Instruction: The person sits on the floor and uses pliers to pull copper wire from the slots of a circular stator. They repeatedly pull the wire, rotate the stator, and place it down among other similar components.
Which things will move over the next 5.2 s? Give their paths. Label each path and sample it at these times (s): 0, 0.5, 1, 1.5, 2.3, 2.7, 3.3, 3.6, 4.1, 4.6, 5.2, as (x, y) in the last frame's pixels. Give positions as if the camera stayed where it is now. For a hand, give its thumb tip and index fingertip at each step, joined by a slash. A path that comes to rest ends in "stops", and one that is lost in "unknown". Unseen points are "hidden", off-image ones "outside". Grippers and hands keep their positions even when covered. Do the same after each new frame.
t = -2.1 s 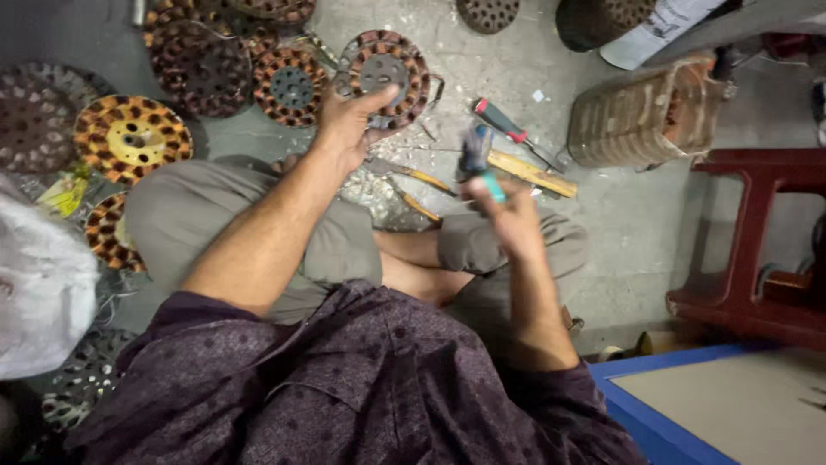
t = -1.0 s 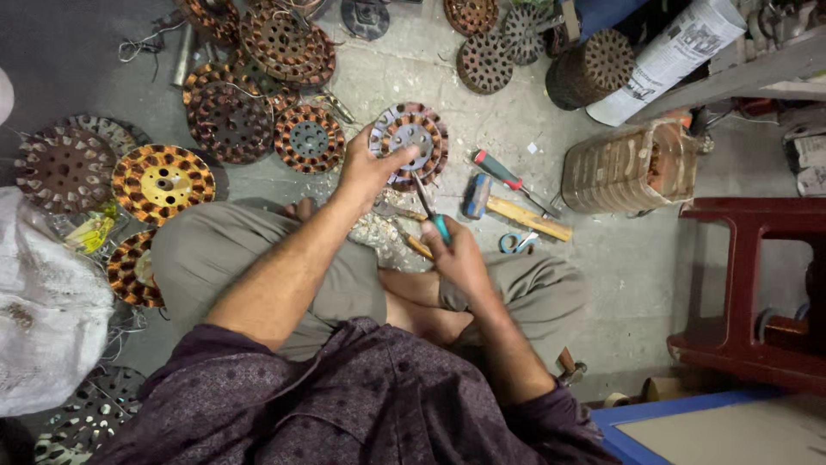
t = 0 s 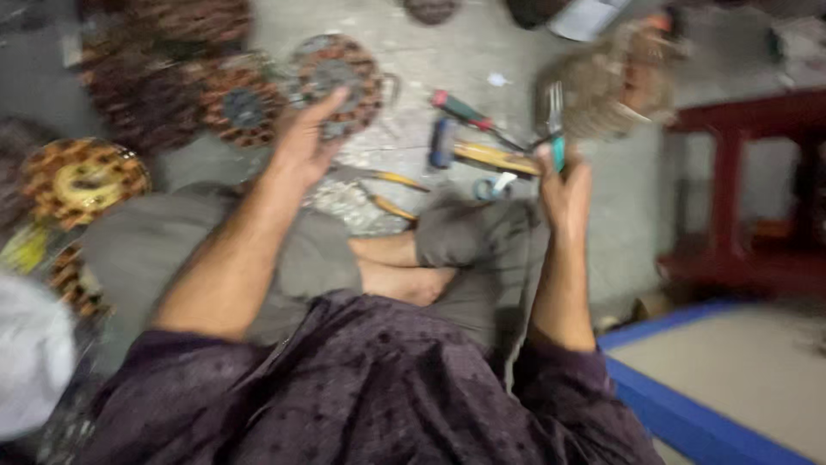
grey stator with copper windings: (334, 85) (329, 82) (343, 88) (345, 88) (336, 92) (333, 91) (332, 85) (337, 85) (350, 90) (345, 102) (334, 88)
teal-handled long-nose pliers: (558, 139) (394, 166) (388, 171) (379, 169) (586, 146) (639, 122) (403, 175) (398, 166) (388, 168) (460, 175) (622, 125)
left hand: (343, 93)/(333, 74) (335, 91)/(304, 82) (348, 93)/(331, 81) (348, 93)/(341, 74) (340, 95)/(318, 80) (344, 99)/(322, 74) (340, 93)/(310, 76) (345, 95)/(328, 73) (354, 93)/(336, 69) (357, 99)/(321, 74) (343, 96)/(328, 74)
right hand: (542, 150)/(545, 156) (391, 177)/(389, 185) (383, 187)/(386, 189) (395, 175)/(381, 191) (571, 160)/(600, 145) (634, 142)/(647, 143) (395, 190)/(402, 199) (395, 181)/(396, 187) (404, 170)/(392, 190) (455, 187)/(463, 167) (602, 138)/(619, 143)

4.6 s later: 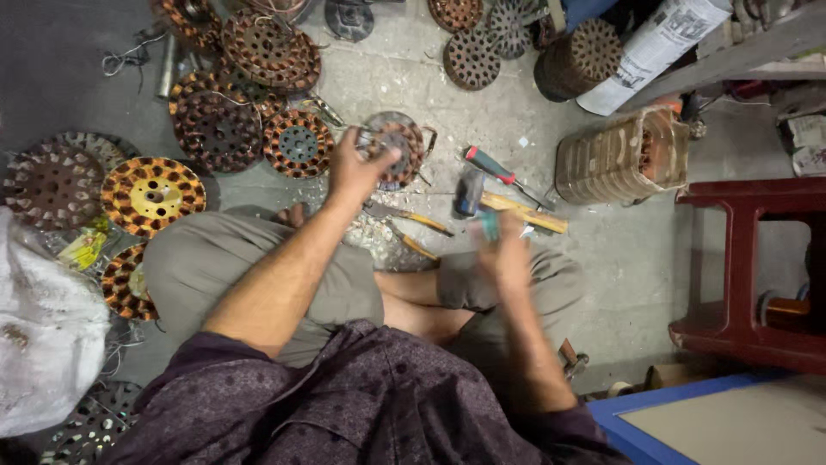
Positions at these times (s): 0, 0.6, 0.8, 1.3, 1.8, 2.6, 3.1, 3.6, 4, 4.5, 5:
grey stator with copper windings: (390, 150) (383, 137) (382, 135) (382, 130) (394, 139) (380, 140) (385, 140) (382, 132) (392, 137) (406, 151) (383, 141)
teal-handled long-nose pliers: (488, 225) (642, 194) (521, 214) (436, 208) (428, 208) (654, 205) (610, 201) (440, 211) (428, 215) (415, 224) (667, 190)
left hand: (401, 149)/(372, 124) (391, 145)/(379, 125) (391, 143)/(381, 123) (390, 140)/(373, 122) (398, 145)/(386, 125) (390, 142)/(369, 124) (395, 147)/(381, 127) (389, 140)/(371, 124) (397, 142)/(393, 124) (410, 162)/(387, 137) (387, 141)/(366, 129)
right hand: (483, 236)/(492, 218) (623, 204)/(639, 210) (507, 218)/(511, 222) (431, 222)/(431, 228) (440, 214)/(425, 229) (637, 205)/(661, 201) (595, 205)/(604, 201) (433, 225)/(430, 227) (442, 216)/(436, 240) (414, 241)/(429, 232) (652, 197)/(664, 197)

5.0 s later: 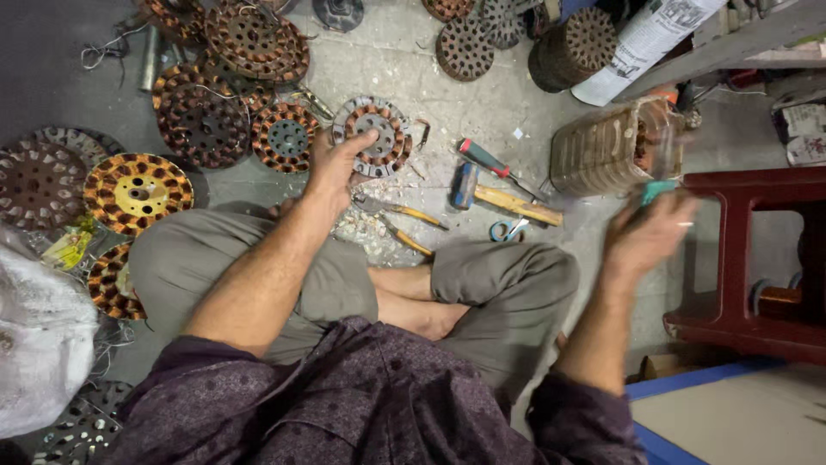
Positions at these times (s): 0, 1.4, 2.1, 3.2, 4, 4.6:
grey stator with copper windings: (373, 136) (383, 132) (396, 149) (398, 150) (377, 131) (370, 125)
teal-handled long-nose pliers: (659, 183) (418, 209) (421, 219) (422, 221) (649, 180) (431, 206)
left hand: (377, 135)/(356, 123) (386, 138)/(374, 119) (404, 152)/(390, 129) (406, 158)/(392, 137) (381, 139)/(359, 123) (377, 131)/(358, 113)
right hand: (644, 190)/(656, 190) (433, 216)/(418, 227) (415, 224)/(427, 225) (415, 231)/(414, 233) (635, 188)/(652, 195) (426, 216)/(421, 220)

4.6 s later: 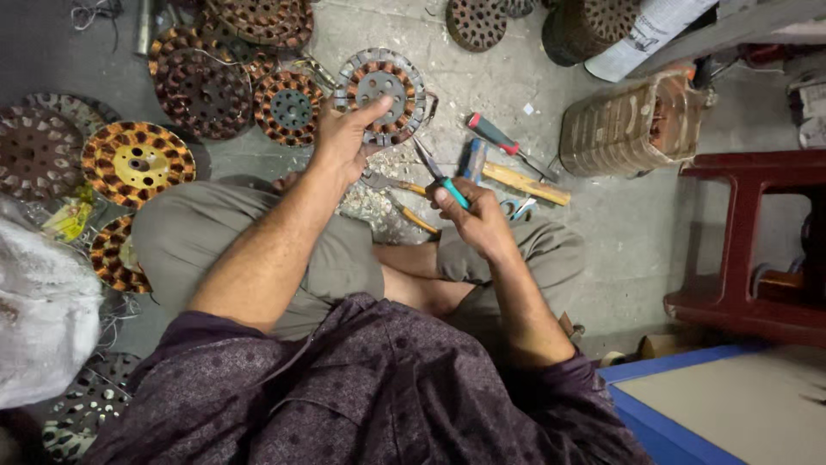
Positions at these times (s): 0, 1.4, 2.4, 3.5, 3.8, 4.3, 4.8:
grey stator with copper windings: (381, 96) (380, 108) (375, 115) (389, 127) (383, 127) (390, 126) (377, 108)
teal-handled long-nose pliers: (443, 181) (540, 177) (514, 166) (501, 166) stops
yellow-handled pliers: (400, 195) (400, 195) (400, 195) (400, 195) (400, 195) (396, 187) (415, 172)
left hand: (389, 102)/(368, 83) (392, 106)/(374, 88) (383, 93)/(371, 93) (390, 135)/(394, 106) (394, 125)/(383, 111) (388, 141)/(390, 114) (373, 121)/(371, 99)
right hand: (437, 192)/(431, 196) (532, 193)/(554, 172) (503, 170)/(521, 170) (405, 67)/(406, 47) (685, 102)/(720, 75) (415, 210)/(417, 195) (407, 196)/(419, 186)

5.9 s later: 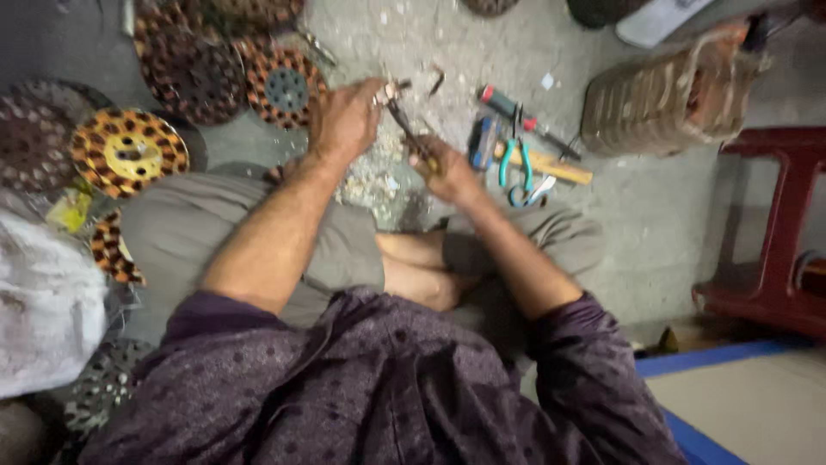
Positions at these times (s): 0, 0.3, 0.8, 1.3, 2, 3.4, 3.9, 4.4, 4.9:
grey stator with copper windings: (386, 93) (383, 93) (386, 89) (384, 84) (386, 90) (387, 87) (384, 87) (396, 79) (391, 80)
yellow-handled pliers: (413, 138) (409, 138) (411, 135) (417, 132) (413, 132) (417, 138) (414, 135) (417, 130) (425, 126)
right hand: (407, 159)/(410, 141) (392, 156)/(408, 145) (397, 143)/(418, 146) (408, 152)/(409, 150) (400, 150)/(423, 134) (405, 158)/(405, 152) (396, 151)/(414, 146) (402, 137)/(424, 138) (410, 142)/(415, 147)

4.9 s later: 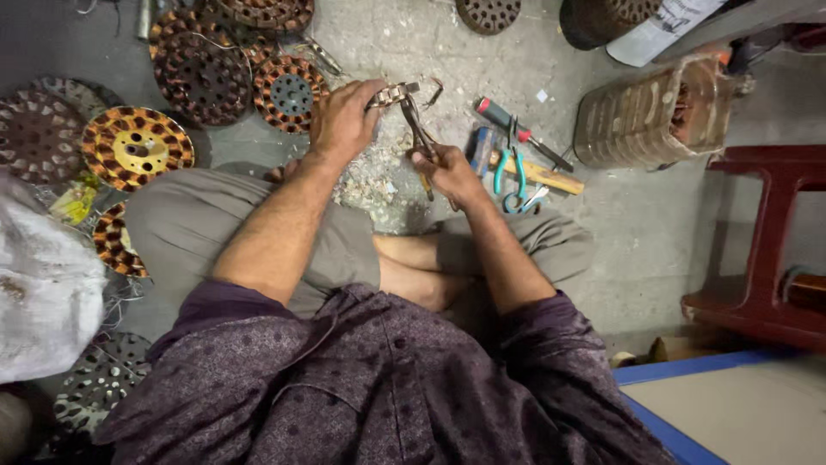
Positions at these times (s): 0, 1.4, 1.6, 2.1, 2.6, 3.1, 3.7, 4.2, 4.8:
right hand: (407, 152)/(412, 158) (402, 143)/(424, 147) (403, 144)/(421, 141) (403, 157)/(404, 152) (396, 151)/(402, 143) (394, 155)/(411, 157) (404, 144)/(424, 158) (408, 157)/(407, 144) (393, 152)/(411, 150)

